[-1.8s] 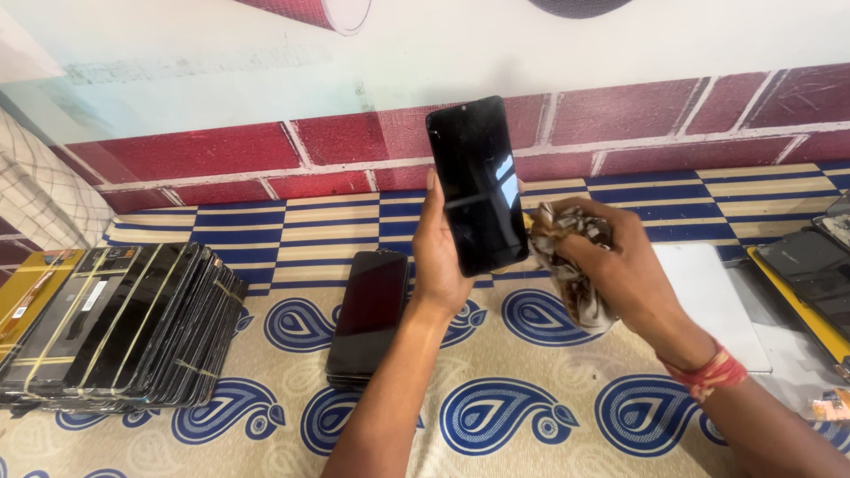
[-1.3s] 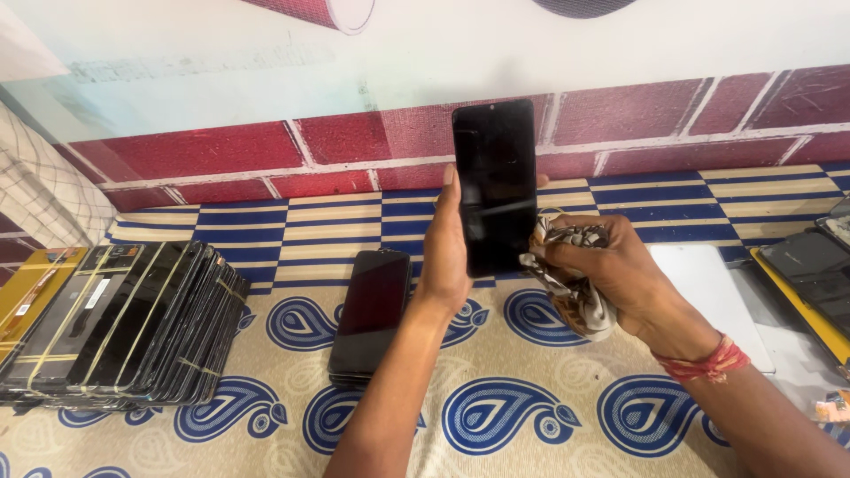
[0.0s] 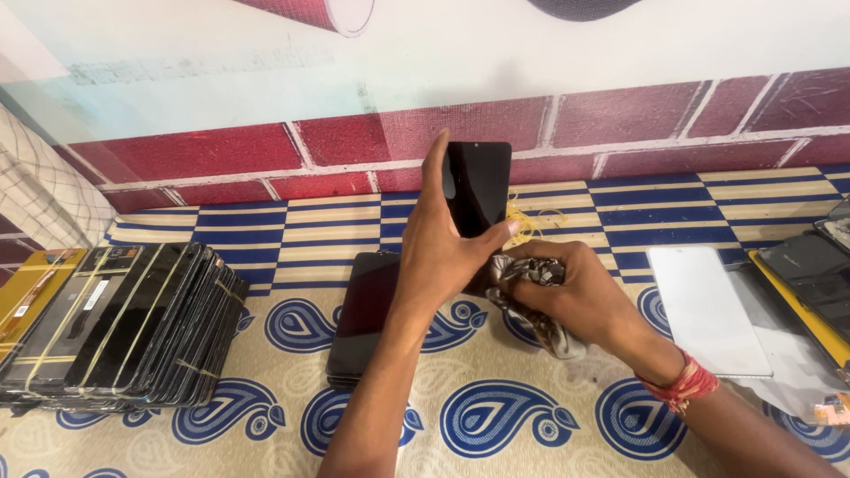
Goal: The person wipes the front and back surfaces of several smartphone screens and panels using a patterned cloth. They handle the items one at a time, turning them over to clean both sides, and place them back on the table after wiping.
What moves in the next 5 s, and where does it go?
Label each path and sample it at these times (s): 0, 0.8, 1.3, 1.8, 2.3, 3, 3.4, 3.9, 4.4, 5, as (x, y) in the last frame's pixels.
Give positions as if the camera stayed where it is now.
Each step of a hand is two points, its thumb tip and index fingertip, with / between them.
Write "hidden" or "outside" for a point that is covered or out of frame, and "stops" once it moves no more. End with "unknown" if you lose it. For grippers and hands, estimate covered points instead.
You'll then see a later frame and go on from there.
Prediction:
black phone screen: (475, 212) (425, 261) (372, 288) (373, 301) (374, 310) (378, 318) (380, 318) (381, 319) (382, 322) (390, 321)
brown and white patterned cloth: (529, 295) (488, 350) (466, 354) (455, 354) (455, 355) (456, 356) (455, 356) (456, 351) (457, 349) (463, 348)
left hand: (520, 229)/(444, 137) (458, 277)/(415, 162) (394, 298)/(363, 205) (395, 315)/(349, 249) (398, 322)/(350, 260) (407, 319)/(359, 277) (406, 324)/(378, 253) (406, 320)/(384, 259) (402, 313)/(388, 257) (405, 293)/(390, 250)
right hand: (513, 290)/(504, 271) (484, 364)/(444, 269) (471, 378)/(417, 283) (452, 379)/(410, 291) (450, 381)/(404, 292) (457, 382)/(415, 296) (452, 380)/(412, 298) (447, 381)/(420, 301) (445, 377)/(423, 287) (451, 375)/(425, 283)

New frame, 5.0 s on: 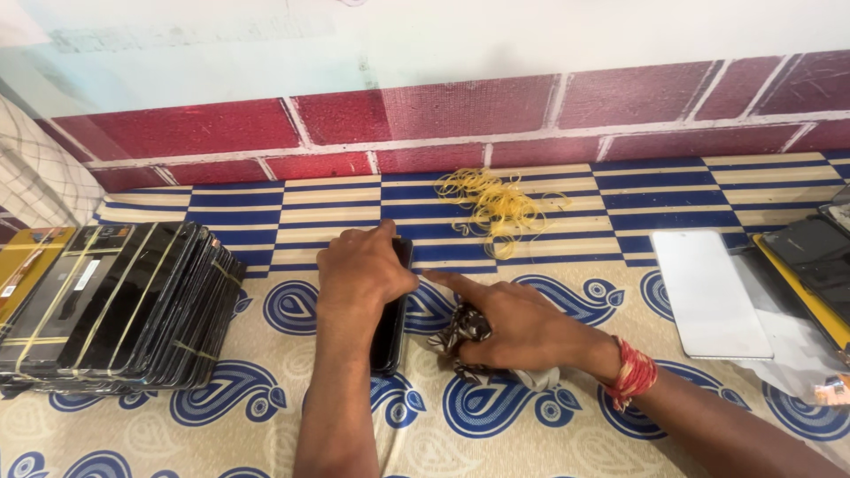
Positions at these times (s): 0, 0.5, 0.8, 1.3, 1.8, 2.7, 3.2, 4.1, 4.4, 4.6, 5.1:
black phone screen: (390, 307) (367, 304) stops
brown and white patterned cloth: (466, 333) (481, 316) (542, 267) (586, 215) (672, 187) (833, 190) (831, 204) (834, 203) (836, 199) (824, 201) (802, 206)
yellow-backed Meetoo phone screen: (802, 289) (802, 289) (802, 289) (802, 289) (802, 289) outside outside outside outside outside (792, 263)
left hand: (405, 278)/(390, 234) (448, 276)/(433, 200) (519, 238)/(515, 183) (565, 240)/(565, 187) (670, 273)/(658, 241) (803, 272)/(774, 241) (824, 279)/(764, 238) (833, 284)/(798, 276) (791, 271)/(763, 252) (761, 263)/(737, 244) (707, 236)/(687, 217)
right hand: (455, 361)/(427, 267) (474, 334)/(458, 270) (528, 282)/(525, 237) (579, 237)/(594, 207) (664, 199)/(678, 176) (811, 210)/outside (797, 212)/(842, 193) (799, 204)/(826, 174) (802, 197)/(830, 152) (791, 201)/(816, 154) (770, 207)/(783, 170)

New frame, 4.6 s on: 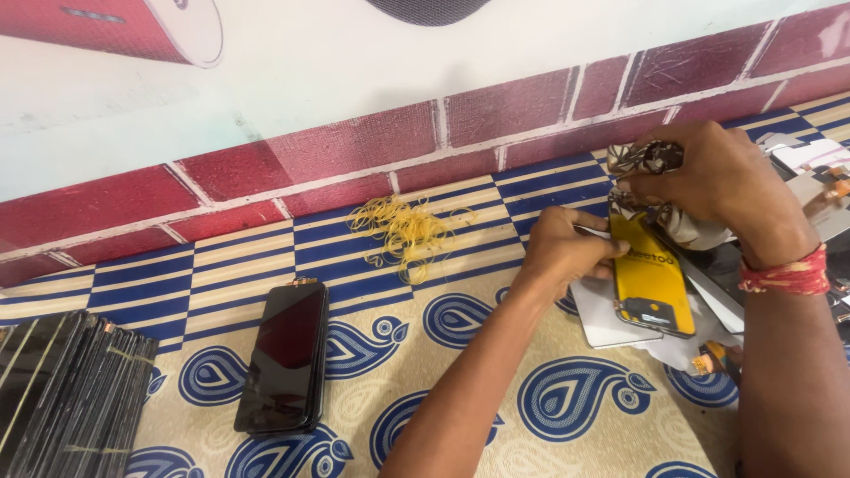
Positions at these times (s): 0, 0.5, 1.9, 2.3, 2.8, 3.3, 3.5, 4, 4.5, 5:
brown and white patterned cloth: (655, 183) (640, 190) (615, 198) (626, 199) (637, 203) (639, 210) stops
yellow-backed Meetoo phone screen: (649, 272) (591, 257) (580, 265) (575, 263) (570, 259) stops
left hand: (622, 245)/(606, 230) (574, 230)/(559, 214) (620, 260)/(576, 258) (605, 251)/(577, 267) (590, 249)/(581, 196) (587, 249)/(587, 200) (587, 243)/(587, 204) (585, 242)/(590, 202) (573, 242)/(589, 204) (585, 239)/(588, 204)
right hand: (629, 188)/(642, 143) (615, 196)/(621, 161) (594, 204)/(601, 172) (602, 192)/(605, 167) (637, 184)/(610, 167) (610, 197)/(610, 175) (607, 189)/(610, 176) (610, 192)/(606, 180) stops

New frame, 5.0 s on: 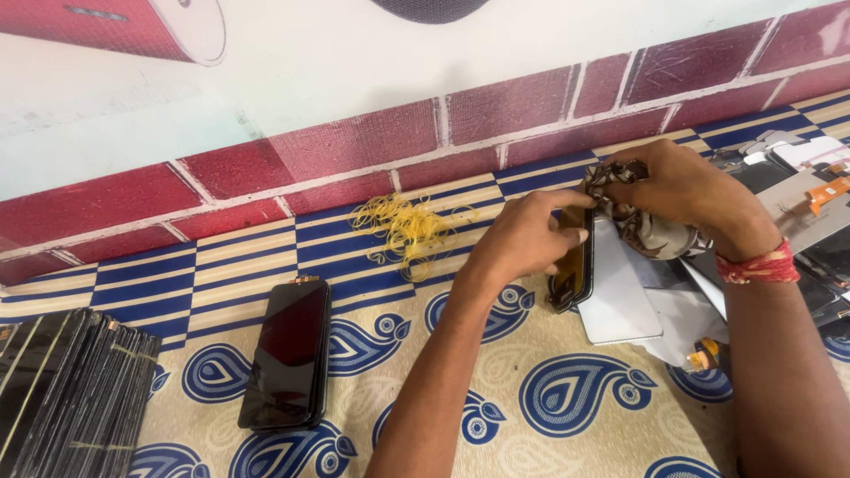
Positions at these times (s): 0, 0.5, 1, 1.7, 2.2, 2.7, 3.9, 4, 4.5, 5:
brown and white patterned cloth: (637, 212) (637, 211) (639, 213) (644, 214) (621, 189) (565, 164) (416, 227) (415, 225) (429, 229) (470, 189)
yellow-backed Meetoo phone screen: (568, 255) (562, 254) (557, 258) (548, 250) (532, 220) (523, 185) (428, 206) (428, 206) (444, 230) (459, 248)
left hand: (586, 236)/(589, 202) (581, 231)/(586, 201) (572, 230)/(582, 216) (561, 239)/(576, 221) (523, 215)/(514, 173) (519, 193)/(518, 141) (399, 232)/(429, 220) (398, 231)/(428, 223) (410, 234)/(445, 227) (426, 230)/(482, 239)
right hand: (614, 194)/(608, 182) (614, 194)/(604, 176) (613, 198)/(604, 176) (613, 204)/(610, 182) (614, 181)/(627, 186) (548, 149)/(553, 136) (435, 291)/(398, 199) (433, 290)/(391, 206) (452, 264)/(414, 199) (486, 218)/(479, 152)

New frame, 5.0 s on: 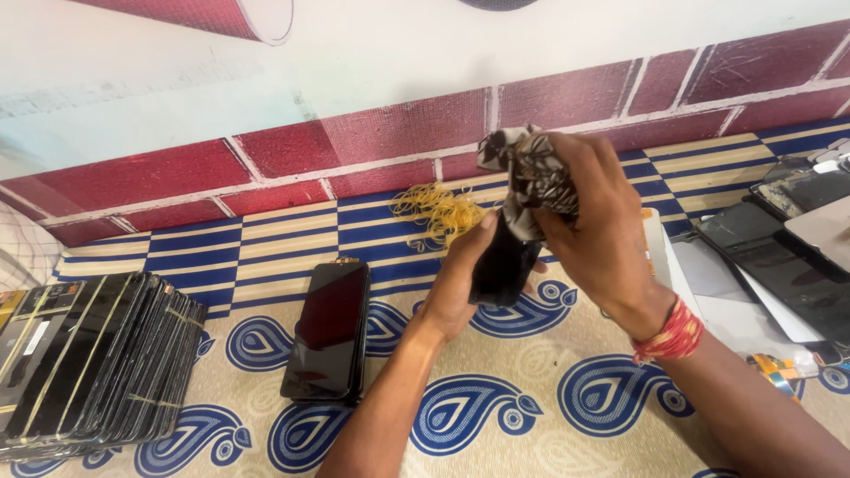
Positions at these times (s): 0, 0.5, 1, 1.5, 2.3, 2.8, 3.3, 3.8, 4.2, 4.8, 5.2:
brown and white patterned cloth: (533, 177) (464, 249) (523, 189) (490, 217) (462, 269) (512, 197) (457, 269) (479, 247) (538, 193) (561, 169) (528, 214)
yellow-backed Meetoo phone screen: (514, 236) (481, 208) (496, 232) (478, 219) (454, 208) (478, 228) (447, 213) (468, 215) (485, 233) (503, 245) (483, 219)
left hand: (484, 216)/(536, 230) (432, 223)/(469, 217) (471, 214)/(515, 216) (449, 210)/(479, 232) (416, 204)/(466, 207) (449, 214)/(480, 222) (409, 213)/(451, 201) (430, 215)/(473, 214) (464, 223)/(508, 226) (492, 239)/(527, 227) (505, 237)/(469, 186)
right hand: (544, 207)/(547, 139) (492, 281)/(464, 213) (530, 215)/(538, 152) (505, 242)/(508, 172) (471, 295)/(455, 230) (504, 218)/(522, 163) (478, 293)/(454, 230) (487, 270)/(480, 208) (522, 197)/(553, 152) (542, 175)/(578, 138) (525, 201)/(524, 168)

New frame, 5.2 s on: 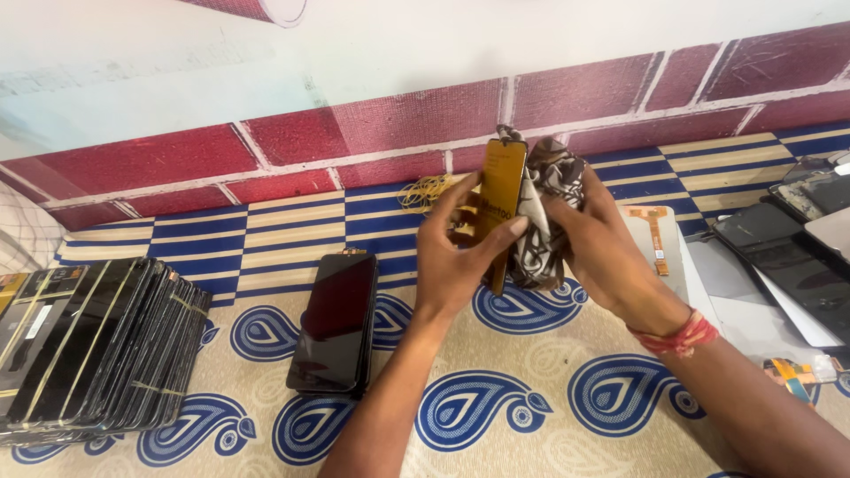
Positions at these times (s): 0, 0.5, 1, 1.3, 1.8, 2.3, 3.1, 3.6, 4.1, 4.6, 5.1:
brown and white patterned cloth: (546, 208) (576, 189) (587, 183) (599, 174) (624, 142) (610, 159) (517, 225) (589, 165) (523, 219) (534, 211) (582, 165)
yellow-backed Meetoo phone screen: (499, 212) (516, 211) (521, 199) (521, 196) (520, 194) (506, 187) (521, 191) (535, 204) (519, 189) (499, 181) (512, 189)
left hand: (523, 231)/(486, 178) (465, 201)/(481, 178) (458, 194)/(544, 214) (468, 199)/(534, 206) (472, 200)/(535, 215) (461, 194)/(535, 204) (468, 206)/(517, 219) (497, 215)/(550, 232) (471, 207)/(519, 217) (450, 196)/(507, 203) (474, 208)/(536, 214)
right hand: (545, 194)/(543, 161) (561, 177)/(562, 154) (567, 165)/(568, 148) (580, 162)/(592, 134) (611, 152)/(663, 98) (610, 173)/(622, 141) (520, 258)/(497, 211) (584, 187)/(570, 138) (533, 231)/(496, 213) (560, 236)/(513, 211) (583, 200)/(557, 140)

